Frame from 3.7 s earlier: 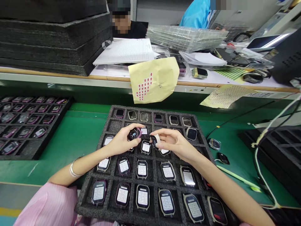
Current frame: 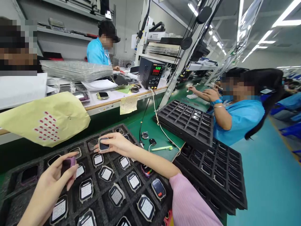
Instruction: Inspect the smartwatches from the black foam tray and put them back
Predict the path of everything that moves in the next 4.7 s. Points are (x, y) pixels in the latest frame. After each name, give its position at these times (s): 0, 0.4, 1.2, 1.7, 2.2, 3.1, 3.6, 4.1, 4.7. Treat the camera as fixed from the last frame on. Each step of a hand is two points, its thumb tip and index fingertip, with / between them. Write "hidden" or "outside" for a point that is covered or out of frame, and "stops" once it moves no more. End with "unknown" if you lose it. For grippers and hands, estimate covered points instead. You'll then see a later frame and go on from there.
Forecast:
purple smartwatch: (69, 166) (59, 166) (49, 171) (45, 172) (47, 172) (45, 167) (44, 168) (45, 169) (37, 172)
silver smartwatch: (103, 144) (97, 149) (95, 155) (96, 153) (95, 154) (95, 154) (94, 152) (96, 152) (96, 155)
left hand: (80, 163)/(77, 154) (80, 162)/(79, 153) (76, 169)/(80, 155) (74, 169)/(78, 156) (74, 168)/(78, 156) (72, 163)/(75, 151) (70, 169)/(75, 151) (73, 169)/(76, 152) (73, 162)/(75, 155)
right hand: (100, 141)/(98, 141) (97, 151)/(91, 142) (93, 156)/(87, 150) (93, 155)/(87, 148) (91, 156)/(87, 149) (91, 151)/(85, 148) (92, 154)/(84, 143) (91, 154)/(85, 144) (92, 148)/(85, 146)

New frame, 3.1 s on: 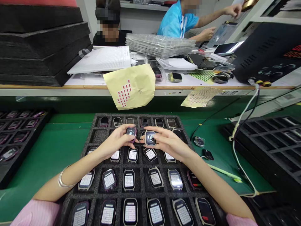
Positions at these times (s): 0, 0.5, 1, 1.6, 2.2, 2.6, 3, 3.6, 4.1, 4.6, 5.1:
purple smartwatch: (131, 132) (132, 134) (133, 136) (131, 136) (119, 136) (98, 138) (95, 138) stops
silver smartwatch: (150, 137) (151, 136) (152, 137) (151, 139) (160, 137) stops
purple smartwatch: (104, 121) (104, 121) (104, 121) (104, 121) (104, 121) (104, 121) (105, 120) (116, 131) (118, 133) stops
silver smartwatch with yellow back: (177, 133) (177, 133) (177, 133) (177, 133) (178, 135) (178, 136) (181, 139) (157, 127) (147, 129) (148, 134) (150, 136)
left hand: (136, 135)/(136, 126) (133, 139)/(138, 126) (135, 141)/(139, 129) (139, 136)/(139, 130) (126, 139)/(125, 122) (107, 140)/(103, 132) (108, 118)/(105, 118) (118, 124)/(125, 123) (125, 138)/(127, 124) (125, 140)/(127, 125) (122, 138)/(126, 126)
right hand: (153, 135)/(145, 128) (152, 138)/(147, 124) (152, 137)/(147, 125) (153, 132)/(145, 127) (162, 141)/(158, 130) (173, 133)/(176, 133) (175, 139)/(177, 141) (151, 127)/(152, 124) (148, 130)/(142, 120) (149, 135)/(142, 124) (151, 136)/(144, 126)

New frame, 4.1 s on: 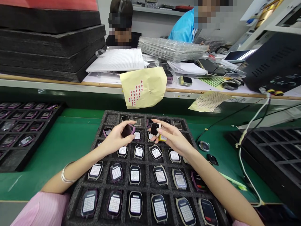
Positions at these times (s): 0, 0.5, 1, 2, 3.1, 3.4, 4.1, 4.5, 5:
purple smartwatch: (128, 131) (129, 132) (128, 132) (127, 129) (135, 133) (136, 135) (136, 137) (135, 137) (134, 137)
silver smartwatch with yellow back: (155, 129) (156, 134) (158, 136) (157, 136) (154, 136) (154, 136) (154, 141) (154, 142) (170, 137)
left hand: (135, 135)/(137, 122) (135, 137)/(137, 123) (132, 135)/(136, 124) (131, 131)/(134, 121) (134, 139)/(139, 127) (136, 142)/(141, 128) (138, 141)/(141, 130) (140, 137)/(141, 130) (139, 137)/(141, 131)
right hand: (157, 129)/(152, 120) (158, 134)/(151, 124) (160, 135)/(154, 125) (158, 136)/(152, 127) (154, 147)/(150, 127) (155, 144)/(151, 127) (159, 133)/(150, 133) (159, 133)/(150, 133) (170, 144)/(167, 128)

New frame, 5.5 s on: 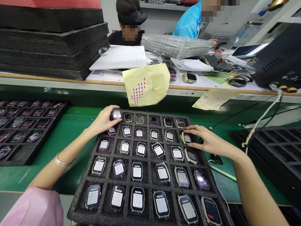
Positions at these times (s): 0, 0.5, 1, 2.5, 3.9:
silver smartwatch: (128, 117) (128, 118) (132, 117) (134, 125) (136, 125)
silver smartwatch: (181, 123) (181, 122) (171, 118) (161, 131) (159, 130)
left hand: (121, 119)/(120, 109) (131, 117)/(128, 118) (134, 110)/(135, 116) (138, 128)/(140, 124) (142, 129)/(142, 121)
right hand: (188, 144)/(183, 133) (176, 122)/(179, 123) (173, 113)/(167, 111) (161, 131)/(158, 123) (161, 129)/(155, 123)

